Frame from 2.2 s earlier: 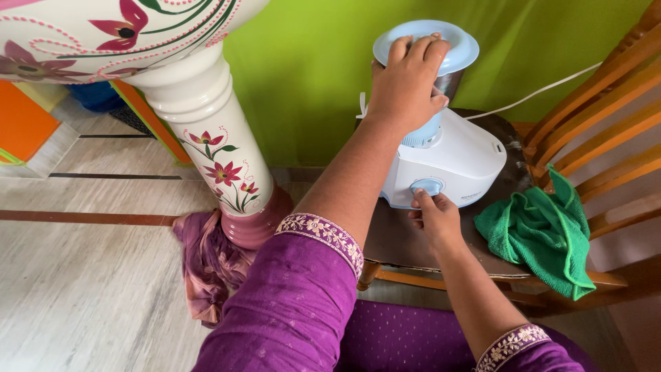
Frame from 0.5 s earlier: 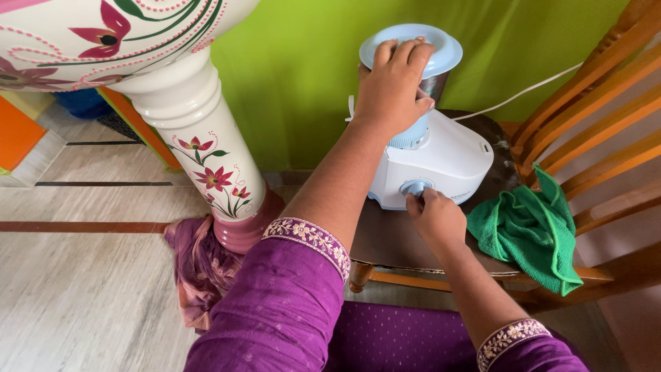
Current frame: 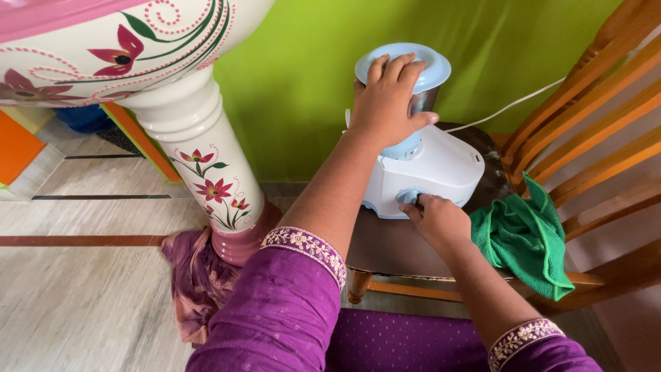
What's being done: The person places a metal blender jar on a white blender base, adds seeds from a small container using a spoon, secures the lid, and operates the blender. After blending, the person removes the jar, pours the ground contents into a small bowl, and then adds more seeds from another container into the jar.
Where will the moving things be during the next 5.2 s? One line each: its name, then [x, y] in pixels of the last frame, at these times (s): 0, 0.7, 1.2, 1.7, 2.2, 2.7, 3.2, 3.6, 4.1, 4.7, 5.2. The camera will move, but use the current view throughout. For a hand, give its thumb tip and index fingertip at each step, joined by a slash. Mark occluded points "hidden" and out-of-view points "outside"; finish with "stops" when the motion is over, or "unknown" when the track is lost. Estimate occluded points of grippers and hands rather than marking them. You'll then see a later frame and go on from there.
steel blender jar with blue base: [411, 116] [406, 118] [412, 92] [416, 138] [398, 265] [387, 260] [384, 252] [383, 253] [383, 252] [387, 242] [385, 234]
light blue jar lid: [403, 66] [407, 70] [413, 36] [417, 70] [399, 217] [391, 212] [383, 209] [382, 211] [380, 213] [418, 184] [465, 168]
left hand: [425, 115]/[420, 66] [416, 85]/[366, 73] [431, 53]/[384, 29] [439, 102]/[380, 64] [413, 259]/[374, 201] [409, 247]/[337, 195] [396, 245]/[355, 194] [395, 248]/[357, 193] [393, 250]/[358, 193] [397, 251]/[370, 194] [391, 239]/[355, 187]
right hand: [403, 203]/[422, 212] [430, 83]/[453, 85] [448, 54]/[455, 46] [464, 100]/[472, 78] [440, 238]/[447, 213] [425, 245]/[453, 206] [385, 244]/[396, 209] [388, 236]/[396, 202] [385, 235]/[393, 209] [444, 178]/[450, 171] [517, 156]/[502, 167]

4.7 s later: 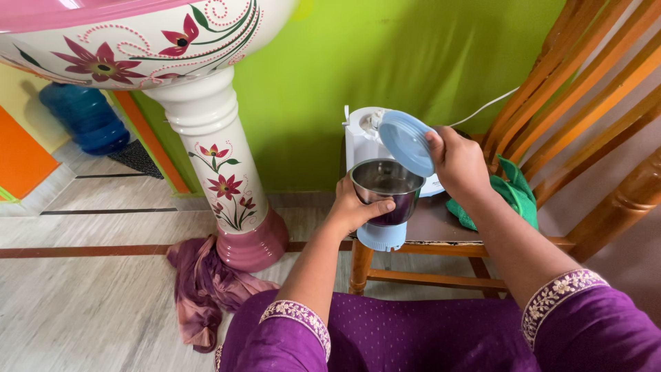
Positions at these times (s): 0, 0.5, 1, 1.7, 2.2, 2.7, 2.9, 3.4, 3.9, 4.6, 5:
light blue jar lid: [408, 143] [444, 135] [473, 191] [458, 202] [451, 219] stops
small teal plastic bowl: hidden hidden hidden hidden outside outside outside outside outside outside [655, 292]
left hand: [394, 207]/[368, 168] [389, 196]/[356, 161] [413, 200]/[413, 183] [459, 230]/[468, 223] [657, 318]/outside outside outside outside outside outside/[612, 339] [630, 288]/[595, 262]
right hand: [428, 132]/[432, 132] [482, 119]/[474, 135] [517, 175]/[507, 186] [486, 214]/[499, 202] outside outside outside outside outside outside [645, 332]/[646, 319]

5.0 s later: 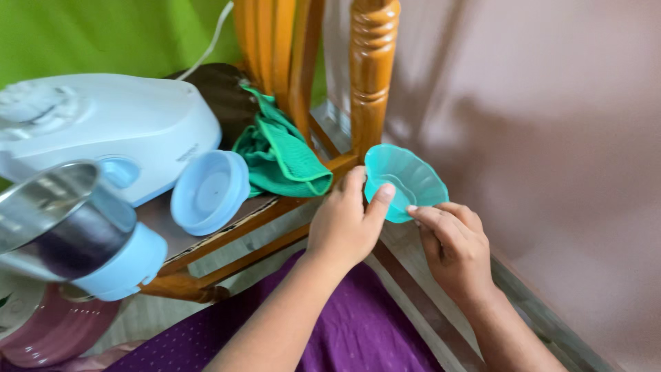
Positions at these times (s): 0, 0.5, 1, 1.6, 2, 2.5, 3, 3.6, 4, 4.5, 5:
steel blender jar with blue base: [77, 229] [77, 229] [77, 229] [77, 229] [77, 229] [77, 229] [77, 229] [89, 231] [103, 237] [80, 250] [88, 236]
small teal plastic bowl: [405, 183] [198, 172] [201, 192] stops
steel spoon: [512, 322] [512, 322] [512, 322] [512, 322] [510, 322] [537, 301] [441, 179] [193, 142] [155, 189] [91, 204] [102, 214]
left hand: [388, 188]/[365, 172] [235, 240]/[214, 211] [268, 231]/[265, 214] [463, 244]/[470, 209] [457, 256]/[455, 233] [452, 271]/[445, 249] [384, 228]/[369, 208] [97, 242]/[3, 238] [130, 279]/outside [111, 290]/outside [111, 283]/outside
right hand: [420, 221]/[413, 210] [229, 189]/[212, 187] [287, 210]/[257, 195] [533, 288]/[533, 278] [524, 337]/[541, 327] [564, 303]/[562, 303] [505, 169]/[501, 171] [240, 118]/[230, 127] [181, 182]/[184, 170] [102, 218]/[70, 205] [113, 227]/[98, 214]

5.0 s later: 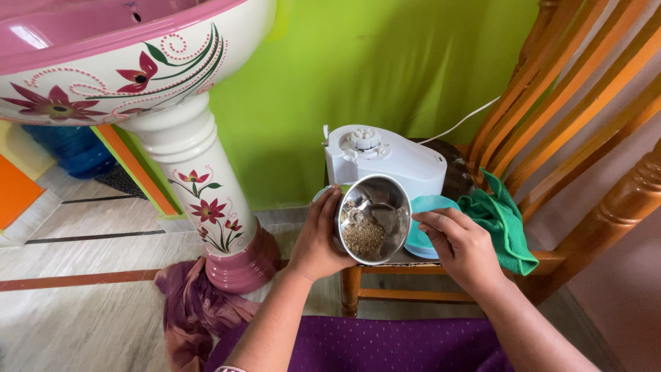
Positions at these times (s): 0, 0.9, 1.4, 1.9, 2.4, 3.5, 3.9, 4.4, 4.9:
steel blender jar with blue base: [371, 219] [374, 210] [373, 207] [371, 206] [369, 207] [384, 214] [379, 208] [371, 205] [374, 218]
steel spoon: [398, 212] [419, 220] [435, 203] [466, 208] [460, 204] [410, 226] [425, 214] [465, 206] [464, 195]
left hand: [369, 255]/[335, 192] [378, 250]/[337, 187] [378, 247]/[335, 186] [376, 245]/[335, 185] [373, 246]/[332, 186] [381, 250]/[369, 187] [384, 247]/[342, 186] [378, 243]/[335, 185] [375, 258]/[338, 195]
right hand: [424, 226]/[418, 215] [443, 208]/[432, 212] [473, 193]/[462, 194] [492, 196]/[488, 197] [482, 202]/[482, 195] [433, 218]/[424, 221] [460, 205]/[451, 207] [491, 203]/[488, 199] [503, 194]/[497, 187]

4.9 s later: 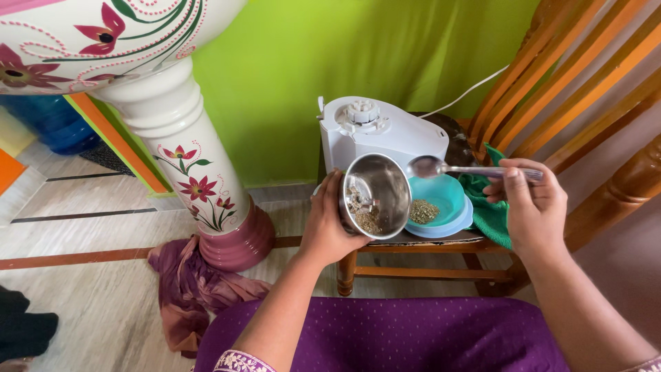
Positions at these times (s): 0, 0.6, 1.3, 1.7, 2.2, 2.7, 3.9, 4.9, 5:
steel blender jar with blue base: [373, 196] [381, 208] [384, 206] [381, 200] [381, 194] [372, 183] [379, 208] stops
steel spoon: [470, 170] [413, 183] [412, 182] [411, 202] [413, 202] [431, 184] [399, 179] [403, 215] [402, 218]
left hand: [373, 237]/[335, 172] [378, 245]/[345, 177] [379, 246]/[344, 175] [377, 239]/[345, 172] [383, 236]/[357, 166] [378, 224]/[334, 162] [373, 250]/[348, 175] stops
right hand: [511, 169]/[504, 162] [444, 191]/[441, 181] [452, 191]/[445, 182] [443, 200]/[439, 193] [435, 193]/[424, 195] [478, 175]/[464, 177] [428, 187]/[423, 180] [428, 225]/[421, 216] [426, 230]/[419, 220]

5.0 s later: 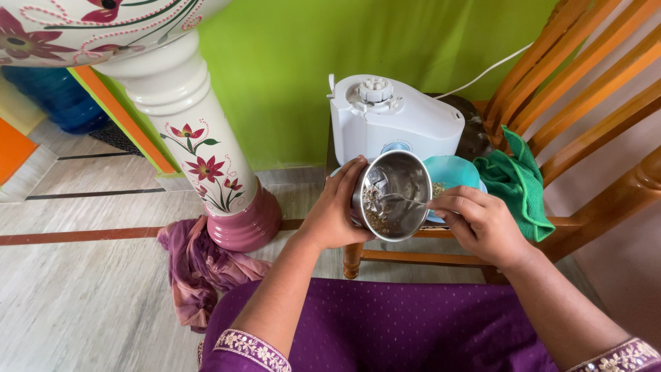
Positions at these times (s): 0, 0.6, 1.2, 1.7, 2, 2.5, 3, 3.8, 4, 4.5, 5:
steel blender jar with blue base: [393, 195] [394, 199] [393, 189] [396, 172] [387, 169] [382, 165] [375, 174] [397, 192] [395, 181] [390, 165] [380, 164]
steel spoon: [415, 202] [412, 189] [410, 205] [431, 188] [445, 173] [476, 166] [489, 160] [413, 173] [422, 173] [438, 186] [493, 160]
left hand: [379, 236]/[362, 158] [376, 238]/[365, 161] [385, 233]/[362, 154] [396, 218]/[365, 142] [392, 211]/[347, 141] [388, 208]/[343, 143] [382, 219]/[333, 151] [385, 236]/[361, 154] [386, 224]/[357, 145] [383, 201]/[389, 132] [382, 209]/[352, 137]
right hand: [439, 214]/[433, 204] [443, 200]/[433, 191] [430, 213]/[427, 203] [461, 176]/[448, 180] [494, 160]/[478, 164] [498, 160]/[495, 154] [520, 146]/[513, 148] [441, 180]/[436, 174] [458, 176]/[454, 170] [461, 178]/[446, 180] [537, 148]/[524, 150]

